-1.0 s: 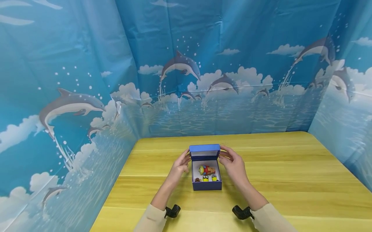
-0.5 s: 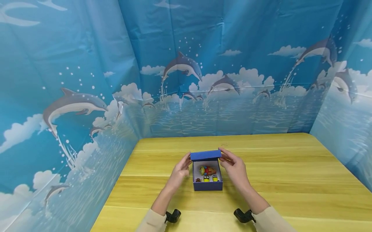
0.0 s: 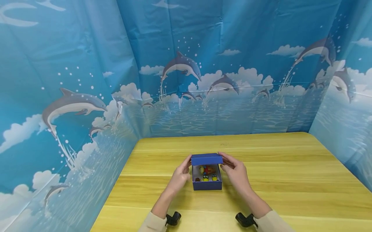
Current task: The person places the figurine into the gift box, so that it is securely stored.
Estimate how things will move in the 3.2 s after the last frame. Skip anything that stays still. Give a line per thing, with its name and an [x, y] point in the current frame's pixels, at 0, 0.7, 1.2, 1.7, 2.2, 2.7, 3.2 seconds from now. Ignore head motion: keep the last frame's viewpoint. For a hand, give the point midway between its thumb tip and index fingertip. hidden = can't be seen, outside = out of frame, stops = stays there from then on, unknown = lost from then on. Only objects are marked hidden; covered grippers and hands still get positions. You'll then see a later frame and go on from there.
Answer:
left hand: [196, 166] [196, 170] [197, 172] [201, 173] [202, 174] stops
right hand: [226, 159] [227, 166] [227, 170] [224, 170] [223, 171] [222, 174] [221, 177]

